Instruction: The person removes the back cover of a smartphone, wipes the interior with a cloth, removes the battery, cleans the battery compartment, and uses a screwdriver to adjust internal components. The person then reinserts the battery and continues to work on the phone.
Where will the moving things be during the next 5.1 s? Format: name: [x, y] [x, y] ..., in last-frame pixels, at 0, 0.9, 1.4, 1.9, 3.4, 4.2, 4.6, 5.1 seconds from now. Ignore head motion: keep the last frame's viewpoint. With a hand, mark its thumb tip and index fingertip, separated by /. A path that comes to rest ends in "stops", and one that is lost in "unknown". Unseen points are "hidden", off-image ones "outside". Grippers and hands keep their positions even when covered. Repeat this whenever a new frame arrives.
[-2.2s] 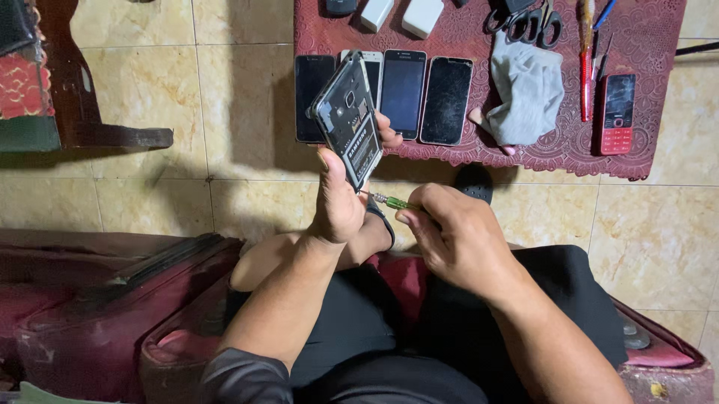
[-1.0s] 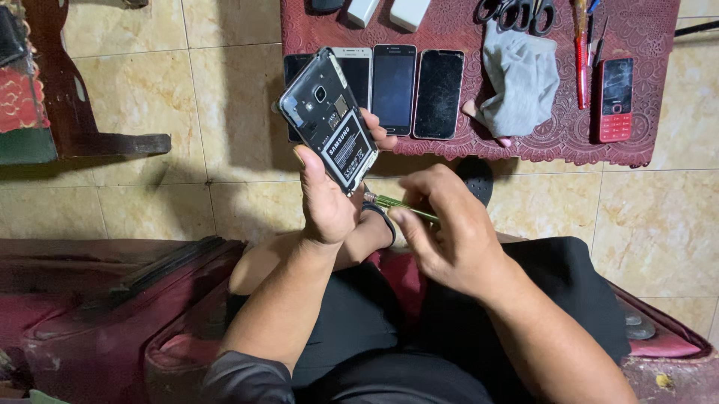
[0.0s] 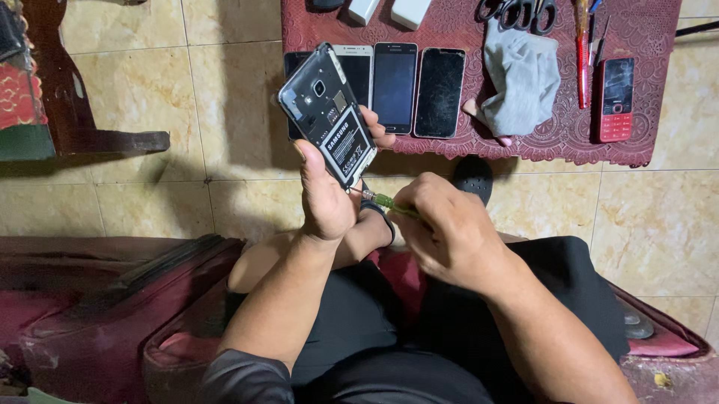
Samsung smartphone without back cover: [329, 116] [331, 117] [333, 114] [330, 114] [337, 115] [341, 118] [349, 122] [385, 149]
green precision screwdriver: [388, 202] [388, 203] [388, 200] [387, 203] [389, 204] [422, 181] [443, 171] [430, 166]
left hand: [292, 147]/[362, 117] [292, 148]/[361, 114] [296, 148]/[364, 116] [294, 146]/[362, 116] [307, 140]/[369, 114] [323, 122]/[381, 119] [371, 144]/[389, 124] [381, 153]/[410, 122]
right hand: [394, 218]/[404, 210] [392, 211]/[404, 202] [394, 210]/[408, 202] [389, 215]/[403, 208] [391, 220]/[396, 203] [426, 192]/[435, 180] [430, 183]/[441, 178] [417, 183]/[419, 165]

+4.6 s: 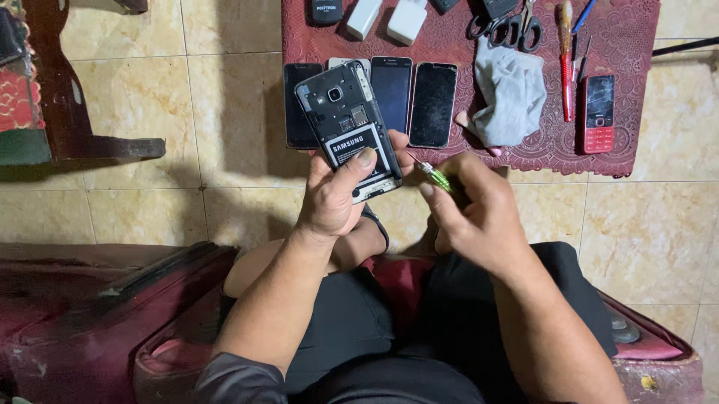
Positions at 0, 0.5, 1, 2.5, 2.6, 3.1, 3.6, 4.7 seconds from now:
Samsung smartphone without back cover: [348, 130] [383, 156] [378, 178] [372, 167] [374, 168] [378, 172] stops
green precision screwdriver: [438, 178] [425, 174] [427, 190] [430, 165] [430, 165] [422, 176] [425, 175] [443, 167]
left hand: [370, 152]/[387, 133] [379, 160]/[407, 132] [373, 162]/[408, 134] [386, 162]/[395, 121] [387, 164]/[396, 123] [396, 165]/[407, 133] [397, 164]/[409, 137] [396, 166]/[408, 139]
right hand: [426, 191]/[436, 186] [414, 191]/[415, 173] [410, 207]/[409, 206] [428, 180]/[437, 162] [426, 180]/[437, 162] [414, 186]/[419, 165] [417, 184]/[420, 161] [439, 180]/[445, 158]

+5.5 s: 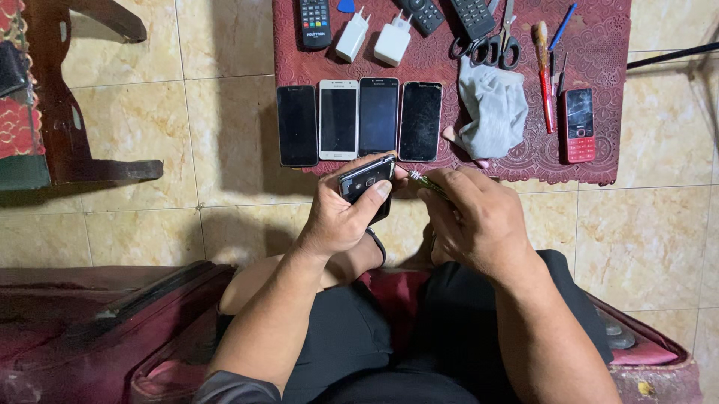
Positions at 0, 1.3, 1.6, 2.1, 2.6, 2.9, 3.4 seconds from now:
left hand: [386, 184]/[394, 157] [385, 179]/[394, 156] [382, 177]/[391, 153] [379, 179]/[389, 153] [379, 177]/[385, 139] [382, 181]/[387, 143] [384, 181]/[389, 146]

